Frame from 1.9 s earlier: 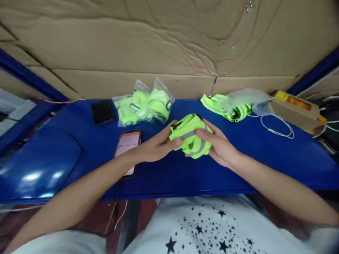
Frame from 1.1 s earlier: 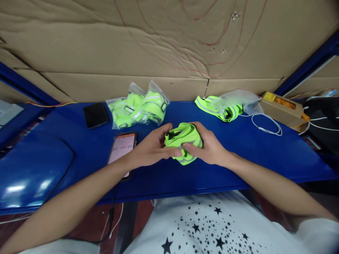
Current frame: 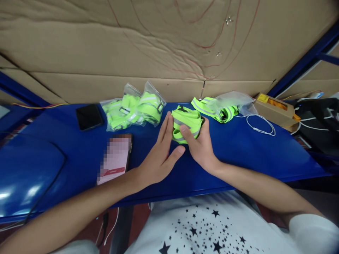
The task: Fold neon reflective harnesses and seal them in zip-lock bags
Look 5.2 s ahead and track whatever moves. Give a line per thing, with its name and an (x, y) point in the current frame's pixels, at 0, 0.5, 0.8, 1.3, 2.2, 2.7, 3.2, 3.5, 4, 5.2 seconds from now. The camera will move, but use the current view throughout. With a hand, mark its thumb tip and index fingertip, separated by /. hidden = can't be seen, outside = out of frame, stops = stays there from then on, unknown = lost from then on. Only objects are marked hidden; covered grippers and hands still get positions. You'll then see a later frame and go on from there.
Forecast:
neon reflective harness: (186, 123) (173, 128) (168, 124) (165, 121) (166, 121) (177, 140) (173, 132) (170, 130) (170, 126) hidden
clear zip-lock bag: (229, 102) (229, 102) (229, 102) (223, 99) (200, 115) (185, 112) (178, 109) (182, 110) (180, 108) hidden
right hand: (181, 125)/(192, 115) (174, 139)/(180, 121) (234, 95)/(247, 84) (237, 94)/(238, 98) (192, 131)/(192, 128) (190, 128)/(184, 126) (192, 133)/(185, 122) (188, 137)/(186, 127) (187, 136)/(194, 134) (183, 130)/(184, 127)

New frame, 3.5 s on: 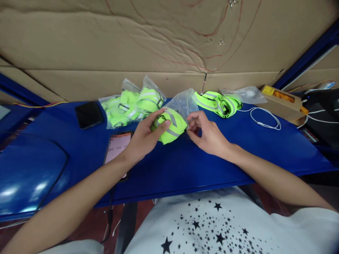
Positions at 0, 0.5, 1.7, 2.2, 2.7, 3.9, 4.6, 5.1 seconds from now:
neon reflective harness: (171, 126) (170, 122) hidden (173, 124) (171, 127) (169, 119) (173, 122) (184, 126)
clear zip-lock bag: (183, 104) (181, 103) hidden (191, 93) (192, 104) (166, 73) (171, 86) (175, 126)
right hand: (190, 133)/(188, 122) (188, 132)/(196, 130) (184, 126)/(186, 122) (191, 117)/(182, 131) unknown

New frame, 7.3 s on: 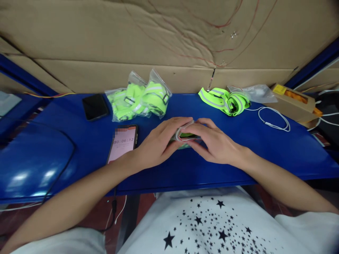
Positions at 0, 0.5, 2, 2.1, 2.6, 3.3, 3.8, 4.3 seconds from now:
neon reflective harness: (184, 138) (174, 140) (183, 145) (182, 146) (184, 147) (182, 164) (186, 171) (189, 176)
clear zip-lock bag: (184, 135) (178, 134) (185, 140) (184, 142) (185, 143) (182, 161) (186, 169) (189, 173)
left hand: (184, 141)/(194, 121) (173, 121)/(184, 119) (174, 122)/(166, 112) (179, 125)/(178, 114) (183, 128)/(188, 122) (181, 136)/(178, 141) (176, 150)/(174, 153) (176, 153)/(177, 153)
right hand: (188, 144)/(180, 137) (191, 140)/(191, 120) (210, 127)/(210, 127) (210, 127)/(209, 126) (208, 126)/(211, 126) (197, 132)/(201, 134) (198, 140)/(203, 139) (196, 142)/(201, 141)

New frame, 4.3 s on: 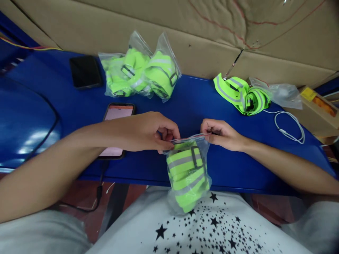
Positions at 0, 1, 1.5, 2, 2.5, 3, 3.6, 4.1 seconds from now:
neon reflective harness: (188, 176) (196, 178) (196, 180) (198, 179) (198, 179) (200, 178) (197, 184) (199, 187)
clear zip-lock bag: (188, 173) (196, 176) (197, 178) (198, 178) (197, 179) (200, 177) (197, 183) (199, 185)
left hand: (177, 148)/(178, 148) (190, 147)/(188, 149) (192, 146)/(188, 147) (195, 143)/(190, 145) (187, 141)/(186, 145) (189, 139)/(185, 143) (189, 143)/(189, 147) (191, 148)/(190, 150)
right hand: (202, 138)/(207, 138) (200, 145)/(200, 143) (201, 148)/(200, 148) (197, 145)/(196, 144) (195, 147)/(195, 145) (199, 144)/(200, 144) (194, 148)/(195, 148) (196, 149)/(197, 149)

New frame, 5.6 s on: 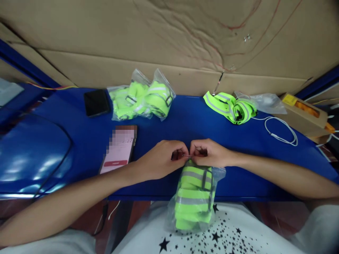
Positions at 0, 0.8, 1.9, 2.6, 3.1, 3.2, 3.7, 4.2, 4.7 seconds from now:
neon reflective harness: (194, 196) (193, 132) (179, 97) (176, 98) stops
clear zip-lock bag: (194, 194) (194, 133) (179, 97) stops
neon reflective harness: (230, 108) (230, 108) (230, 108) (225, 103) (208, 121) (205, 136) (191, 170) (194, 171) (197, 170)
left hand: (189, 157)/(186, 160) (183, 142)/(186, 132) (175, 134)/(175, 133) (175, 139)/(176, 138) (166, 121)/(172, 115) (173, 126)/(173, 110) (186, 152)/(187, 135) (188, 147)/(191, 134) (189, 159)/(194, 124)
right hand: (192, 161)/(194, 159) (207, 116)/(203, 114) (187, 106)/(187, 101) (236, 111)/(234, 103) (237, 97)/(234, 96) (230, 121)/(226, 117) (217, 153)/(209, 161) (195, 153)/(182, 137) (196, 125)/(192, 129)

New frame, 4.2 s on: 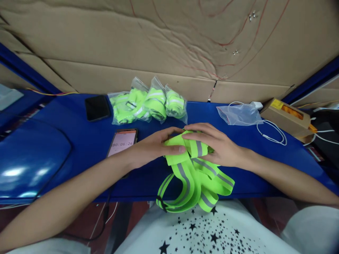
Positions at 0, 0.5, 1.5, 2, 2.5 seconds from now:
neon reflective harness: (193, 169) (196, 168) (189, 168) (190, 171) (189, 176)
left hand: (187, 146)/(189, 135) (188, 158)/(192, 126) (174, 121)/(184, 131) (169, 130)/(183, 118) (173, 143)/(185, 130)
right hand: (194, 153)/(181, 138) (194, 126)/(190, 131) (194, 146)/(185, 132) (193, 136)/(190, 126) (196, 132)/(195, 117)

